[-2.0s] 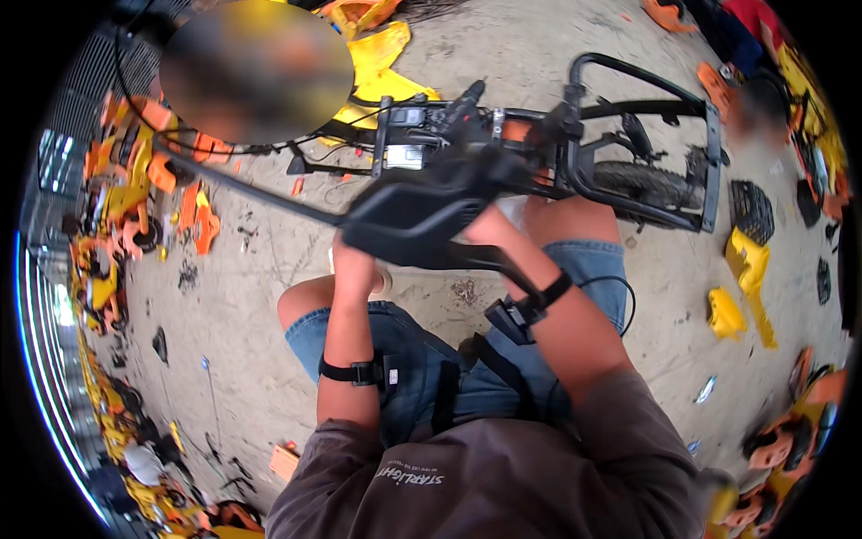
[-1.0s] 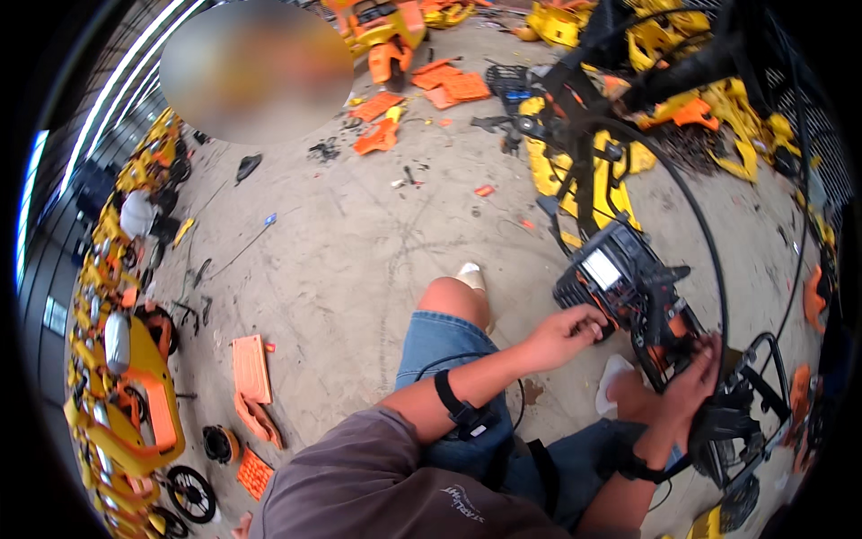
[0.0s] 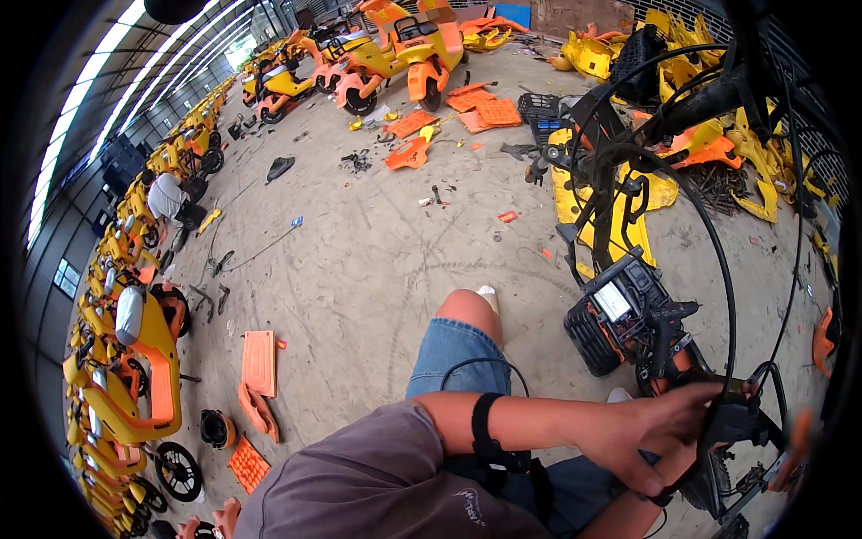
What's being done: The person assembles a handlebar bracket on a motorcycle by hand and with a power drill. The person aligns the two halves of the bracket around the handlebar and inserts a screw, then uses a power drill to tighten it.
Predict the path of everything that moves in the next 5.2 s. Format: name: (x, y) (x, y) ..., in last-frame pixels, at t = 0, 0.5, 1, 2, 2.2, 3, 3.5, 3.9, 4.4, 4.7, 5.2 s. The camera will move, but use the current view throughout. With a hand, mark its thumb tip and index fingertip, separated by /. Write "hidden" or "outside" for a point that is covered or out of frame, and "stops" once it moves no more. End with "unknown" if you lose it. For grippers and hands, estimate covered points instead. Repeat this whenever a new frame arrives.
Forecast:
black cabled handlebar unit with bracket: (731, 420) (681, 371) (596, 291) (592, 281) (594, 282) (598, 284) (590, 305) (592, 313) (593, 310) (594, 312) (592, 323)
black curved clamp half: hidden hidden (743, 382) (751, 367) (749, 366) (738, 367) (684, 345) (673, 344) (649, 369) (642, 380) (646, 378)
left hand: (656, 487)/(731, 379) (679, 376)/(685, 360) (581, 301)/(609, 280) (560, 283)/(578, 262) (561, 306)/(580, 277) (570, 271)/(604, 261) (574, 304)/(597, 289) (577, 315)/(598, 303) (573, 308)/(604, 299) (575, 313)/(605, 299) (573, 321)/(599, 310)
right hand: (718, 428)/(725, 409) (748, 397)/(755, 386) (747, 389)/(751, 376) (749, 383)/(752, 368) (748, 382)/(750, 367) (728, 374)/(732, 363) (681, 350)/(690, 336) (677, 353)/(683, 331) (653, 383)/(658, 337) (643, 397)/(648, 348) (650, 395)/(656, 342)

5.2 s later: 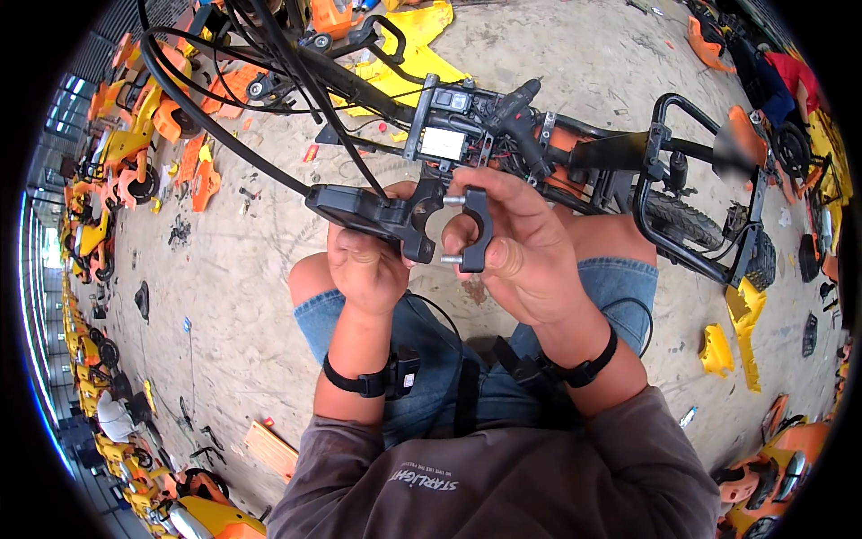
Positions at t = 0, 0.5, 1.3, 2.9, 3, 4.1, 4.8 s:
black cabled handlebar unit with bracket: (374, 214) (377, 215) (376, 215) (377, 205) (377, 206) (401, 213) (377, 217)
black curved clamp half: (481, 230) (470, 226) (462, 227) (460, 211) (461, 211) (478, 206) (457, 196)
silver screw: (454, 201) (447, 197) (442, 198) hidden hidden hidden (491, 151)
silver screw: (451, 259) (438, 253) (430, 254) (463, 237) (464, 237) (498, 225) (486, 205)
left hand: (341, 240)/(375, 192) (342, 244)/(391, 198) (343, 245)/(385, 195) (348, 239)/(382, 185) (350, 238)/(384, 184) (465, 269)/(415, 160) (466, 245)/(330, 186)
right hand: (500, 253)/(461, 172) (480, 247)/(452, 172) (470, 253)/(452, 172) (457, 250)/(472, 189) (459, 249)/(473, 191) (491, 240)/(500, 183) (489, 217)/(475, 161)

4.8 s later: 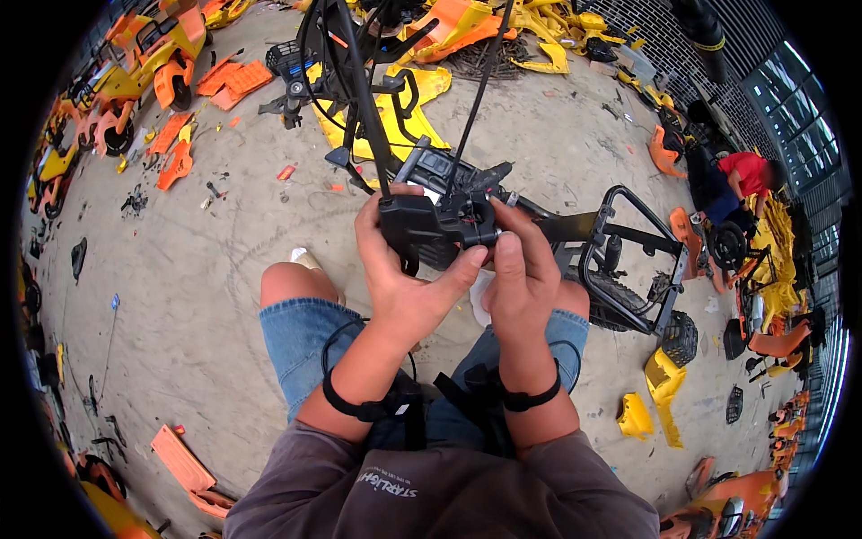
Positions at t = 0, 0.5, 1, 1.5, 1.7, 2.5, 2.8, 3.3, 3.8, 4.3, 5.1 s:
black cabled handlebar unit with bracket: (426, 222) (422, 230) (423, 233) (417, 239) (417, 241) (419, 244) (421, 247) (420, 245) (420, 247) (423, 248) (423, 256)
black curved clamp half: (485, 222) (481, 222) (481, 229) (481, 239) (481, 242) (483, 247) (484, 252) (484, 252) (486, 255) (488, 253) (484, 271)
silver screw: (512, 199) (504, 199) (496, 208) (486, 219) (486, 221) (492, 228) (495, 234) (494, 232) (496, 236) (498, 236) (495, 250)
silver screw: (500, 233) (497, 232) (495, 241) (493, 258) (493, 259) (493, 267) (493, 269) (493, 273) (493, 277) (495, 276) (485, 293)
left hand: (483, 256)/(395, 189) (488, 258)/(403, 168) (483, 264)/(428, 197) (478, 278)/(424, 217) (479, 281)/(425, 219) (476, 292)/(425, 221) (475, 299)/(427, 224) (477, 299)/(427, 223) (476, 298)/(427, 222) (476, 301)/(431, 221) (474, 308)/(424, 229)
right hand: (505, 239)/(496, 205) (499, 243)/(490, 210) (498, 252)/(496, 217) (495, 268)/(505, 232) (489, 272)/(498, 243) (485, 273)/(498, 262) (479, 268)/(492, 274) (487, 271)/(497, 277) (495, 275)/(505, 282) (492, 269)/(499, 288) (497, 262)/(506, 247)

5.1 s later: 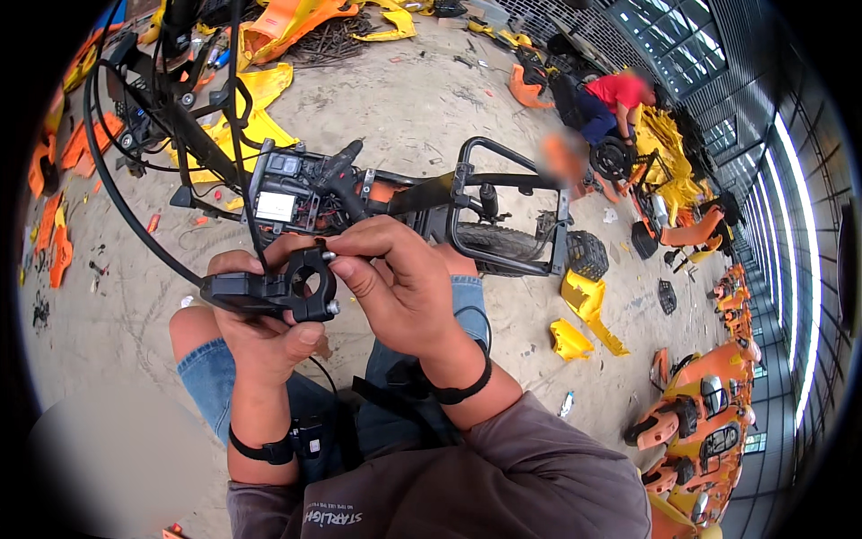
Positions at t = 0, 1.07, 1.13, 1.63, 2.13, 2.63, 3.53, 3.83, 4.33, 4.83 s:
black cabled handlebar unit with bracket: (256, 292) (255, 288) (255, 288) (251, 285) (247, 281) (248, 278) (214, 306) (213, 294) (224, 276) (202, 281)
black curved clamp half: (323, 284) (322, 281) (322, 281) (318, 277) (313, 272) (313, 263) (278, 301) (275, 289) (286, 278) (266, 277)
black cordless drill: (342, 175) (342, 175) (342, 175) (342, 175) (342, 175) (342, 175) (342, 175) (329, 170) (366, 115) (409, 232)
silver screw: (329, 256) hidden hidden hidden hidden hidden (281, 279) (278, 266) (290, 254) (269, 251)
silver screw: (333, 307) (330, 301) (330, 302) (328, 296) (323, 289) (327, 281) (286, 326) (284, 313) (291, 305) (273, 303)
left hand: (323, 331)/(251, 260) (320, 322)/(253, 260) (321, 321)/(253, 259) (321, 320)/(251, 256) (312, 313)/(244, 254) (319, 311)/(246, 254) (279, 345)/(212, 278) (277, 329)/(211, 269) (277, 332)/(215, 258) (266, 326)/(199, 253)
right hand: (336, 268)/(339, 249) (325, 249)/(343, 253) (325, 247)/(342, 251) (325, 238)/(340, 244) (307, 233)/(328, 255) (305, 221)/(324, 247) (334, 213)/(359, 186) (331, 202)/(348, 180) (333, 168)/(334, 150) (429, 296)/(368, 231)

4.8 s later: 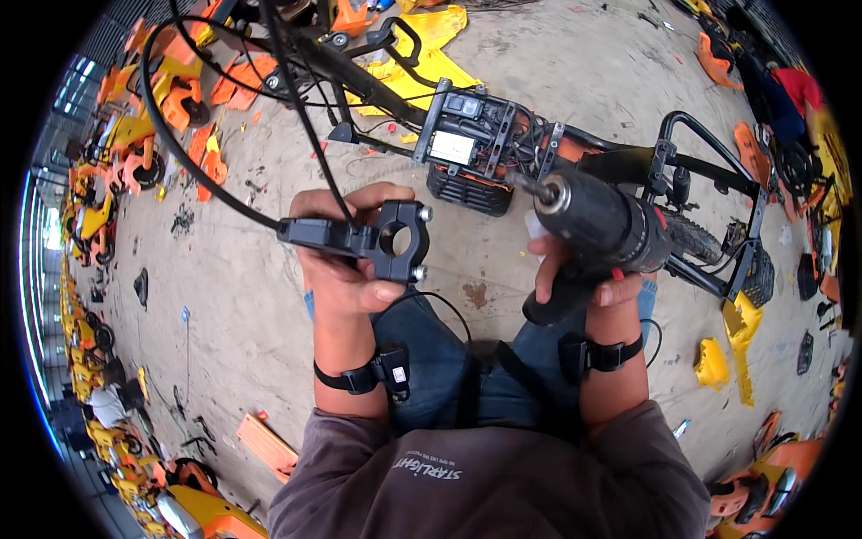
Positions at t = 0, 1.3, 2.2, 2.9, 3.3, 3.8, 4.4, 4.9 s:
black cabled handlebar unit with bracket: (337, 237) (326, 197) (291, 223) (331, 233) (332, 225) (328, 237) (322, 230) (324, 228)
black curved clamp half: (416, 241) (401, 197) (396, 226) (410, 243) (409, 228) (402, 249) (392, 243) (395, 238)
black cordless drill: (599, 226) (626, 163) (620, 177) (549, 217) (540, 216) (552, 242) (530, 244) (533, 235)
silver screw: (424, 213) (410, 171) (407, 176) (421, 220) (418, 202) (415, 227) (404, 221) (407, 216)
silver screw: (419, 272) (404, 224) (401, 282) (408, 277) (412, 259) (401, 282) (392, 274) (396, 269)
left hand: (404, 298)/(340, 204) (376, 262)/(328, 174) (279, 196)/(278, 191) (383, 312)/(345, 212) (389, 296)/(343, 203) (371, 304)/(337, 219) (366, 297)/(331, 212) (370, 296)/(333, 208)
right hand: (602, 298)/(550, 201) (655, 261)/(612, 175) (649, 241)/(615, 157) (586, 293)/(546, 221) (575, 288)/(544, 216) (570, 289)/(562, 238) (546, 305)/(531, 250) (580, 306)/(544, 238)

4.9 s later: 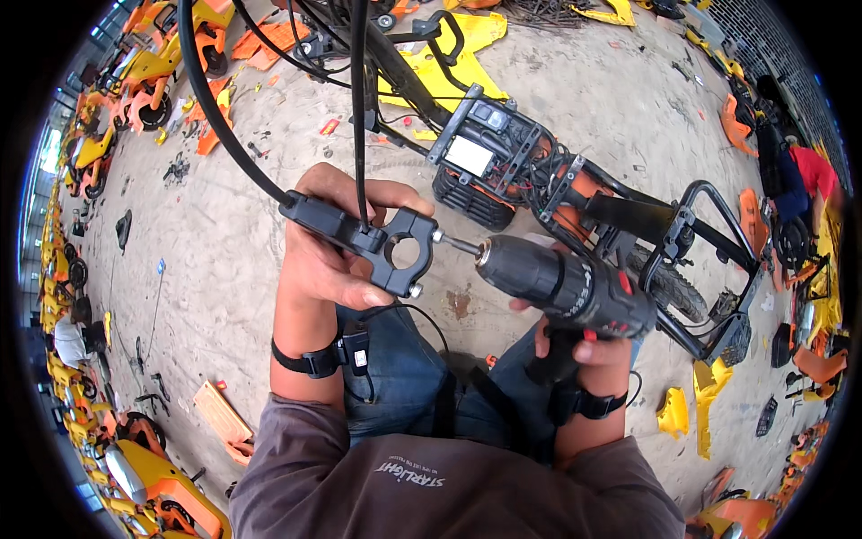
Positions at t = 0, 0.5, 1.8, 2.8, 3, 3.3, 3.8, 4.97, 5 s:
black cabled handlebar unit with bracket: (343, 229) (367, 217) (335, 240) (341, 239) (349, 238) (362, 240) (358, 238) (359, 251) (359, 252)
black curved clamp half: (420, 256) (434, 238) (414, 267) (415, 273) (433, 263) (447, 265) (440, 267) (445, 278) (445, 279)
black cordless drill: (572, 290) (575, 289) (564, 289) (557, 296) (574, 303) stops
silver screw: (438, 236) (448, 221) (432, 247) (445, 242) (448, 241) (462, 243) (456, 245) (458, 255) (458, 257)
silver screw: (415, 290) (431, 271) (417, 299) (429, 294) (431, 293) (445, 298) (438, 297) (445, 310) (444, 311)
left hand: (382, 314)/(355, 207) (399, 294)/(381, 199) (390, 316)/(367, 206) (391, 306)/(348, 199) (409, 315)/(376, 194) (414, 319)/(386, 203) (400, 318)/(381, 207) (413, 330)/(385, 218) (410, 331)/(384, 219)
right hand: (584, 355)/(558, 279) (564, 348)/(546, 272) (569, 345)/(540, 281) (560, 345)/(547, 317) (573, 355)/(557, 301) (580, 357)/(559, 296) (576, 356)/(562, 285) (577, 355)/(563, 291) (579, 355)/(562, 293)

